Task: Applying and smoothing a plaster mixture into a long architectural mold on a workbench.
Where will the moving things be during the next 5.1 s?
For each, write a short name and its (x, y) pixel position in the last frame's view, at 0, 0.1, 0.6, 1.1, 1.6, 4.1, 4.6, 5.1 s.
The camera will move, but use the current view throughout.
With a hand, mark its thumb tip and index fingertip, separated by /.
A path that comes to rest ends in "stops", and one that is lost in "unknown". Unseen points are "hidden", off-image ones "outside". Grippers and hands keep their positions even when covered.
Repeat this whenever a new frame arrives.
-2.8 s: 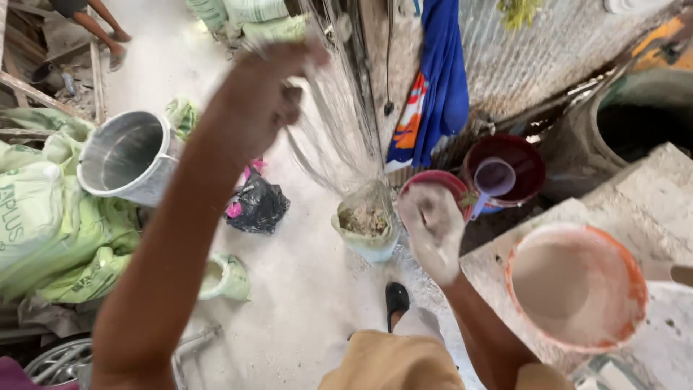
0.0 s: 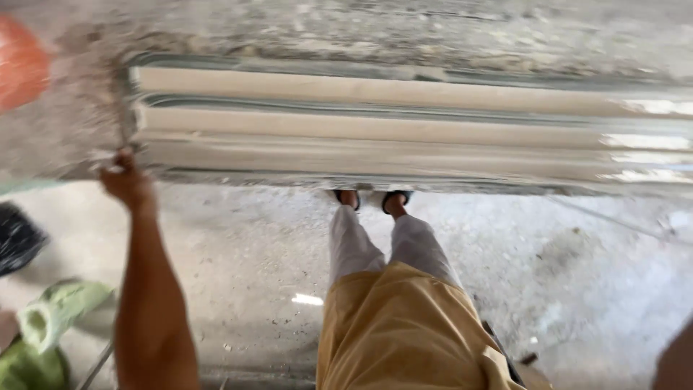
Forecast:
bundle of white fiberglass strands: (401, 165) (389, 171) (401, 190) (410, 186) (412, 180) (408, 124) (413, 136) (412, 151)
left hand: (124, 155)/(104, 165) (116, 151)/(101, 162) (103, 184)/(111, 187) (252, 254)/(252, 258) (361, 255)/(362, 249) (169, 88)/(157, 88) (163, 100)/(150, 103) (145, 110)/(126, 106)

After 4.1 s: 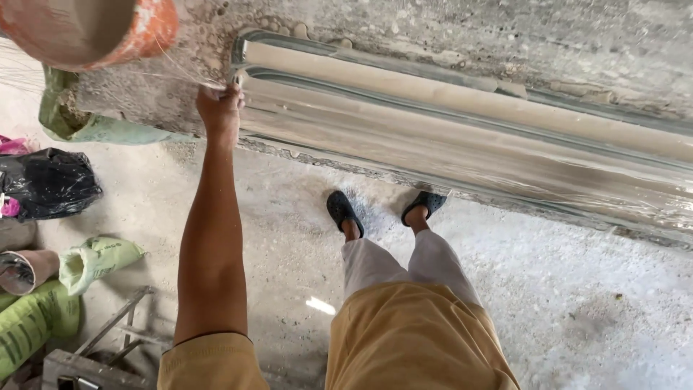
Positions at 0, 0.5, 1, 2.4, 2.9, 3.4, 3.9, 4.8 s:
bundle of white fiberglass strands: (444, 149) (445, 161) (441, 175) (381, 132) stops
left hand: (238, 84)/(228, 82) (229, 93)/(217, 94) (213, 100)/(199, 93) (494, 187)/(487, 150) (368, 154)/(354, 120) (268, 118)/(249, 85) (108, 144)/(86, 127) (238, 162)/(251, 130)

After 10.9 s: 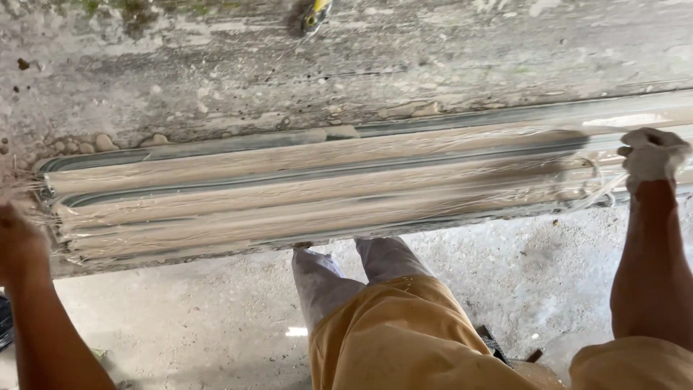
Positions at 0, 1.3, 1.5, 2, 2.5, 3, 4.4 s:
bundle of white fiberglass strands: (336, 163) (578, 148) (596, 145) (589, 112) (586, 109) (619, 95) (433, 120)
left hand: outside/(13, 214) (587, 100)/(589, 103) (552, 85)/(554, 92) (458, 104)/(472, 109) (550, 113)/(547, 111) outside/(691, 101) outside
right hand: (630, 134)/(630, 133) (592, 179)/(617, 174) (686, 210)/(687, 219) outside unknown

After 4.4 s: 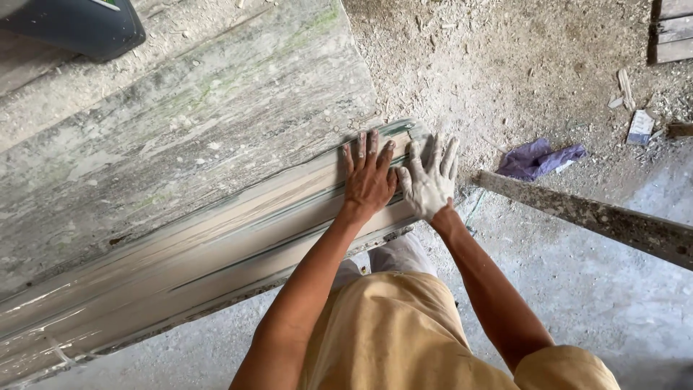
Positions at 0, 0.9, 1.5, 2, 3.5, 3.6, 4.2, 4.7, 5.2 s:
bundle of white fiberglass strands: (54, 341) (54, 341) (54, 341) (54, 341) (141, 294) (144, 291) (184, 265) (242, 239) (262, 233)
left hand: (394, 168)/(386, 139) (349, 189)/(333, 162) (253, 226)/(236, 198) (140, 268)/(117, 247) (11, 310)/(25, 309) (15, 308)/(29, 307) (70, 305)/(78, 302) (200, 280)/(183, 277) (310, 240)/(280, 218)
right hand: (401, 166)/(412, 140) (378, 173)/(390, 138) (312, 193)/(331, 158) (234, 234)/(249, 198) (116, 332)/(136, 325) (117, 333)/(143, 329) (376, 186)/(381, 181) (386, 181)/(374, 188) (418, 176)/(422, 169)

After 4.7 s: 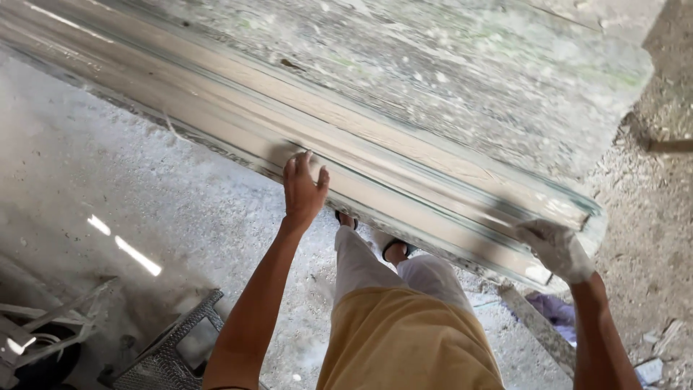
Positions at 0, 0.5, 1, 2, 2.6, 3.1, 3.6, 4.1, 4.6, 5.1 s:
bundle of white fiberglass strands: (357, 168) (378, 179) (401, 185) (176, 103) (176, 103) (176, 103) (177, 147) (240, 170) (348, 187) (382, 203)
left hand: (324, 168)/(310, 154) (433, 218)/(423, 182) (520, 266)/(518, 227) (396, 201)/(393, 169) (245, 127)/(229, 95) (159, 143)/(173, 142) (179, 184)/(201, 184) (184, 118)/(191, 134) (270, 155)/(283, 150) (364, 226)/(353, 205)
right hand: (543, 232)/(509, 227) (538, 249)/(542, 246) (545, 243)/(548, 243) (468, 236)/(500, 216) (356, 187)/(394, 168) (253, 163)/(287, 139) (228, 177)/(240, 156) (314, 222)/(329, 231) (499, 244)/(488, 233) (510, 248)/(493, 242)

